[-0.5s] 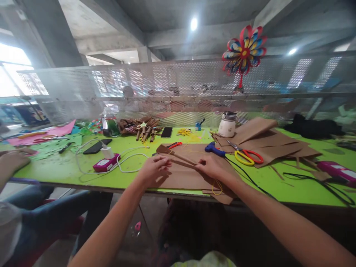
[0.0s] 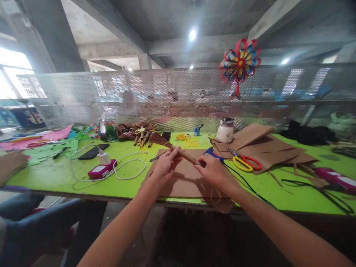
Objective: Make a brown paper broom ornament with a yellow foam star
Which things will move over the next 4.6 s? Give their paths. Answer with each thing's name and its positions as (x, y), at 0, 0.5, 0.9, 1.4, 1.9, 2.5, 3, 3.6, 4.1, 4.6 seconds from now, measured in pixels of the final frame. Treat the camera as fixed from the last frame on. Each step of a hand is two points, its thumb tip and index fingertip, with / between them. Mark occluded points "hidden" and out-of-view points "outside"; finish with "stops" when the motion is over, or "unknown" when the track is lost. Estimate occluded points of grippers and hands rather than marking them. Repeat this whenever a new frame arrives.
brown paper broom: (179, 152) (180, 150) (180, 144) (179, 139) (178, 143) (180, 149) (183, 157) (181, 159) (176, 156) (175, 148)
yellow string: (166, 144) (168, 140) (168, 134) (170, 127) (170, 133) (177, 134) (186, 141) (190, 130) (197, 123) (181, 134)
left hand: (178, 149)/(180, 148) (180, 147)/(179, 147) (176, 141)/(176, 140) (176, 133)/(178, 131) (177, 138)/(178, 137) (180, 142)/(183, 142) (187, 148)/(186, 151) (184, 147)/(184, 149) (178, 144)/(181, 146) (178, 140)/(179, 144)
right hand: (195, 165)/(197, 165) (195, 163)/(197, 165) (196, 164)/(194, 154) (195, 160)/(195, 153) (190, 157)/(186, 160) (190, 151)/(191, 153) (187, 139)/(185, 140) (193, 123)/(196, 124) (210, 109)/(204, 112) (215, 168)/(211, 166)

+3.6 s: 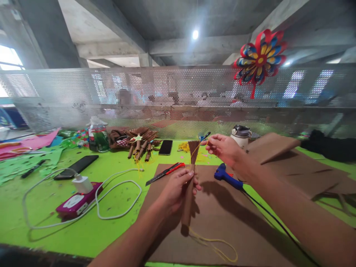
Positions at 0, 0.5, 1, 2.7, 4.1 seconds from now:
brown paper broom: (190, 187) (183, 181) (183, 171) (190, 171) (184, 171)
yellow string: (200, 145) (214, 139) (190, 149) (205, 157) (189, 171)
left hand: (195, 174)/(195, 176) (186, 167)/(190, 169) (187, 165)/(188, 168) (193, 169)/(199, 175) (184, 162)/(190, 171)
right hand: (207, 138)/(211, 140) (241, 125)/(229, 127) (268, 245)/(251, 228) (221, 218)/(226, 218) (195, 185)/(198, 195)

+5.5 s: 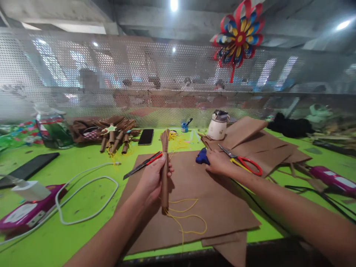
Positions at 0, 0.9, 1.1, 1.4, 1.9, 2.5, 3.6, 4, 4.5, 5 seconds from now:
brown paper broom: (165, 172) (161, 171) (161, 169) (163, 167) (161, 161) (157, 159) (161, 168) (164, 171) stops
blue hot glue gun: (203, 157) (199, 148) (187, 150) (174, 154) (171, 152) (173, 153) (175, 156) (179, 160) stops
translucent glue stick: (192, 137) (192, 137) (192, 137) (192, 137) (192, 137) (192, 137) (217, 123) (228, 148) (224, 173) (229, 155)
left hand: (166, 159)/(169, 160) (164, 157)/(164, 162) (170, 158)/(168, 163) (173, 158)/(172, 161) (172, 157)/(171, 157) (170, 156)/(167, 159) (174, 159)/(173, 160) (177, 162)/(175, 163) (177, 161)/(175, 168) (180, 163)/(175, 164)
right hand: (208, 165)/(207, 158) (197, 153)/(196, 156) (186, 152)/(182, 156) (174, 152)/(168, 156) (174, 147)/(166, 151) (194, 137)/(194, 142) (211, 140)/(207, 139) (202, 156)/(197, 154) (202, 166)/(194, 161) (204, 160)/(199, 157)

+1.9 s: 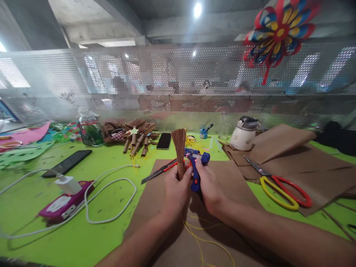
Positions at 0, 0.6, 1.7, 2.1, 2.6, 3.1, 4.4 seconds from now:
brown paper broom: (181, 171) (177, 168) (182, 179) (185, 183) (187, 183) (186, 181) (186, 176)
blue hot glue gun: (195, 165) (197, 165) (200, 170) (204, 176) stops
translucent glue stick: (211, 143) (211, 143) (255, 135) (276, 173) (269, 206) (277, 182) (272, 214)
yellow string: (201, 225) (203, 221) (210, 226) (212, 228) (212, 228) (212, 228) (202, 230)
left hand: (194, 168)/(191, 166) (192, 166)/(187, 168) (196, 170)/(194, 171) (199, 175)/(197, 175) (201, 174)/(197, 182) (204, 177)/(197, 177) (206, 185)/(202, 179)
right hand: (197, 158)/(187, 159) (216, 144)/(215, 150) (245, 155)/(240, 152) (237, 176)/(229, 174) (234, 188)/(226, 181) (237, 180)/(231, 177) (235, 194)/(226, 191)

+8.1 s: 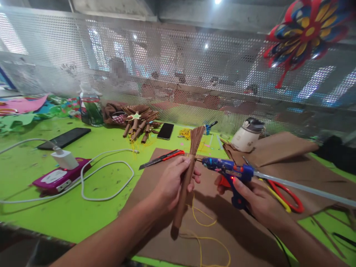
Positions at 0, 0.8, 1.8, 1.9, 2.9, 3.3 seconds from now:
blue hot glue gun: (231, 174) (233, 176) (228, 188) (229, 187) (235, 182) (240, 178)
translucent glue stick: (303, 188) (311, 194) (309, 213) (310, 213) (315, 206) (319, 205)
right hand: (232, 180)/(219, 181) (234, 184)/(222, 186) (231, 199)/(219, 196) (231, 197)/(221, 198) (235, 194)/(228, 197) (240, 189)/(231, 194)

